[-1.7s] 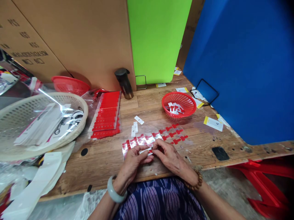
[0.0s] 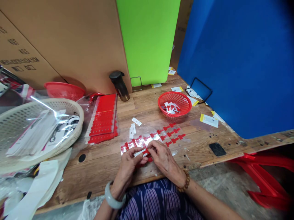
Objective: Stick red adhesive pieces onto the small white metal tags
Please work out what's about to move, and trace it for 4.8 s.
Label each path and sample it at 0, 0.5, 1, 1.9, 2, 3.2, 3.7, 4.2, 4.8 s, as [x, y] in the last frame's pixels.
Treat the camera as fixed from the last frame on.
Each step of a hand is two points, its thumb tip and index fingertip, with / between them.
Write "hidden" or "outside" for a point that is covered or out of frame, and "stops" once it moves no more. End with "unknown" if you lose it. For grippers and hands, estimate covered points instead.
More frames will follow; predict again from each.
small white metal tag: [136, 122] [136, 122] [136, 122] [135, 122] [135, 122] [133, 152] [128, 145] stops
left hand: [146, 153]/[143, 149] [147, 153]/[143, 149] [146, 151]/[144, 147] [143, 149]/[141, 147] [143, 149]/[141, 148] [138, 153]/[136, 151] [131, 146]/[128, 144] [132, 145]/[128, 142] [132, 144]/[129, 141]
right hand: [150, 149]/[149, 152] [150, 146]/[149, 149] [148, 150]/[149, 151] [139, 124]/[138, 123] [140, 124]/[138, 123] [142, 153]/[140, 151] [142, 137]/[140, 138] [142, 138]/[139, 138] [141, 140]/[141, 143]

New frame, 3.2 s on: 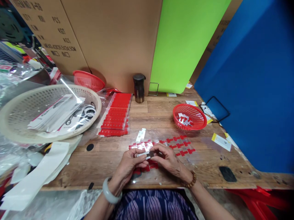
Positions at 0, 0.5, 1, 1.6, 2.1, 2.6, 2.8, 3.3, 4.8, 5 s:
small white metal tag: [144, 154] [138, 146] [139, 145] [138, 144] [142, 153] [147, 155] [147, 155] [148, 155] [146, 152] [147, 153]
red adhesive piece: hidden hidden hidden [147, 146] [148, 152] [150, 155] stops
left hand: [149, 156]/[145, 154] [140, 147]/[137, 145] [141, 147]/[138, 143] [142, 146]/[138, 142] [146, 157]/[144, 149] [152, 159]/[148, 150] [153, 159]/[149, 150] [153, 160]/[150, 150] [152, 155]/[148, 149] [153, 155]/[149, 149]
right hand: [153, 158]/[151, 155] [152, 142]/[150, 142] [152, 142]/[149, 142] [151, 145]/[151, 148] [153, 150]/[154, 151] [156, 154]/[156, 156] [156, 154]/[156, 156] [157, 154]/[157, 156] [155, 156]/[155, 160] [156, 155]/[155, 158]

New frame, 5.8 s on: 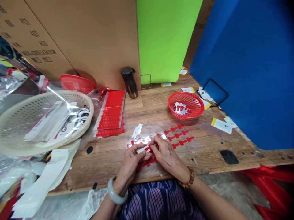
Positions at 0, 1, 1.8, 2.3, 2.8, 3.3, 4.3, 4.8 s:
small white metal tag: [135, 132] [135, 132] [135, 132] [134, 134] [139, 142] [144, 149] [135, 141] [138, 141]
left hand: [150, 151]/[146, 145] [149, 152]/[146, 146] [147, 150]/[144, 145] [146, 151]/[144, 146] [136, 141]/[142, 143] [147, 150]/[147, 150] [137, 141]/[137, 141] [140, 140]/[139, 140]
right hand: [153, 146]/[152, 148] [152, 143]/[150, 145] [167, 116]/[168, 116] [139, 131]/[135, 132] [145, 139]/[143, 144] [151, 151]/[147, 145] [153, 143]/[150, 144] [152, 142]/[150, 144]

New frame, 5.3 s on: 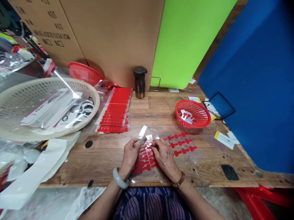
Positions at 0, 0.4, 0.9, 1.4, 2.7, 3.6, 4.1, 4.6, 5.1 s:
small white metal tag: [141, 142] [141, 141] [147, 149] [154, 155] stops
red adhesive piece: [150, 145] [150, 149] [156, 151] [156, 155] stops
left hand: [144, 141]/[142, 140] [144, 141]/[142, 140] [147, 151]/[147, 145] [154, 157]/[154, 150] [158, 157]/[154, 151] [156, 156]/[152, 151] [157, 157]/[153, 151] [155, 158]/[153, 151] [157, 156]/[153, 152]
right hand: [155, 147]/[153, 148] [155, 150]/[155, 155] [161, 151]/[163, 153] [162, 155]/[163, 157] [161, 155]/[162, 157] [161, 152]/[161, 155] stops

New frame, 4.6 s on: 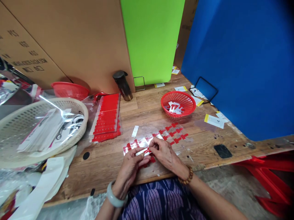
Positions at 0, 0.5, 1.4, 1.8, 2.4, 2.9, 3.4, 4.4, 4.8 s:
small white metal tag: [142, 152] [142, 152] [140, 152] [141, 154] [159, 113] hidden hidden hidden hidden
small white metal tag: [135, 131] [135, 131] [135, 131] [135, 131] [135, 131] [134, 132] [136, 137] [141, 151] [135, 146]
left hand: [147, 154]/[145, 148] [148, 151]/[145, 149] [146, 152]/[143, 149] [147, 153]/[145, 150] [140, 146]/[139, 143] [140, 148]/[140, 146] [132, 143]/[138, 146] [141, 150]/[140, 149] [136, 146]/[134, 146]
right hand: [153, 148]/[152, 149] [152, 148]/[150, 150] [154, 141]/[151, 144] [147, 147]/[149, 152] [163, 120]/[165, 120] [138, 130]/[133, 131] [143, 132]/[141, 135] [147, 153]/[144, 145] [151, 151]/[149, 152]

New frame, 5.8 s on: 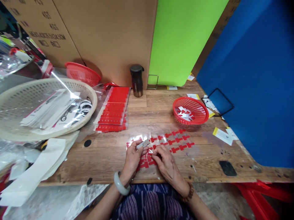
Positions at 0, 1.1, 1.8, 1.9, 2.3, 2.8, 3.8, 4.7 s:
small white metal tag: [143, 144] [149, 153] [150, 153] [150, 152] [148, 151] [148, 151] [146, 152] [145, 154]
left hand: [146, 146]/[143, 141] [151, 153]/[152, 148] [151, 153]/[153, 147] [151, 153]/[153, 148] [154, 154]/[151, 149] [153, 153]/[150, 148] [152, 154]/[149, 149] [151, 157]/[149, 150]
right hand: [155, 155]/[154, 159] [159, 152]/[160, 154] [160, 152]/[160, 153] [159, 152]/[159, 153] [157, 153]/[157, 155] [159, 153]/[158, 155] [158, 151]/[157, 153] [164, 146]/[162, 147]

